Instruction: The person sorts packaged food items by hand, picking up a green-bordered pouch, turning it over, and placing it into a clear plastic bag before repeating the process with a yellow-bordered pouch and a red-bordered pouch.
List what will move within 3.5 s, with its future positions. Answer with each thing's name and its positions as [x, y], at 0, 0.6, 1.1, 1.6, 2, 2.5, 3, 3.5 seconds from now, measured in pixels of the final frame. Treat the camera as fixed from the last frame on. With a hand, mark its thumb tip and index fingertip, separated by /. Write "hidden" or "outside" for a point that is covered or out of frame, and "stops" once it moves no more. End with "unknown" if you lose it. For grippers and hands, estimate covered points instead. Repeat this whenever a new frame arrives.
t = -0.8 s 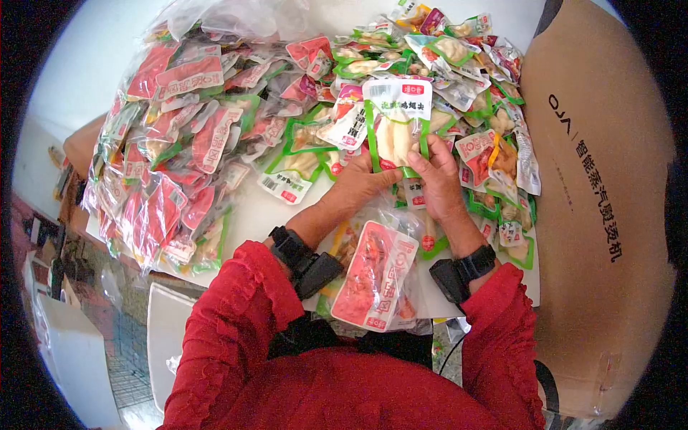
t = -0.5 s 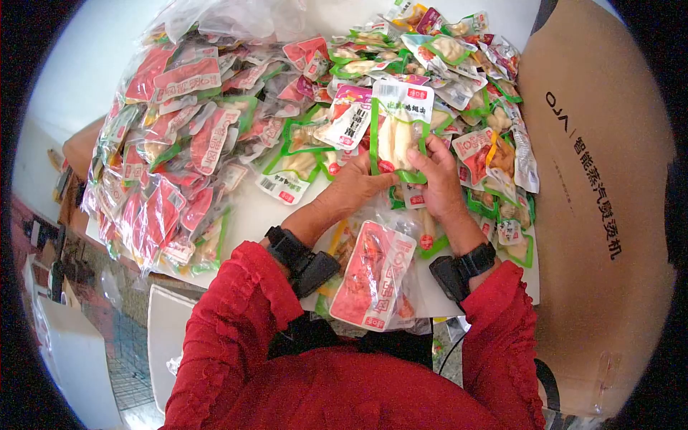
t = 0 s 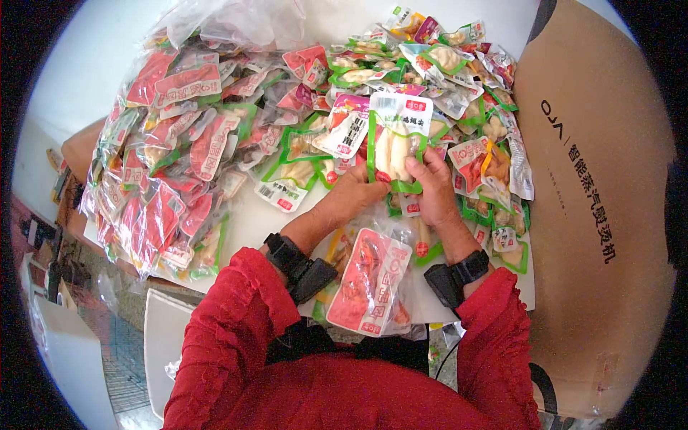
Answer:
green-bordered pouch of pale chicken wing tips: [398, 142] [397, 151] [397, 152] [398, 152] [399, 151] [400, 150] [396, 154] [400, 162]
left hand: [393, 185]/[398, 175] [391, 169]/[392, 161] [392, 170]/[394, 161] [391, 171]/[393, 160] [383, 164]/[393, 160] [378, 157]/[389, 158] [383, 163]/[388, 152] [391, 172]/[394, 155]

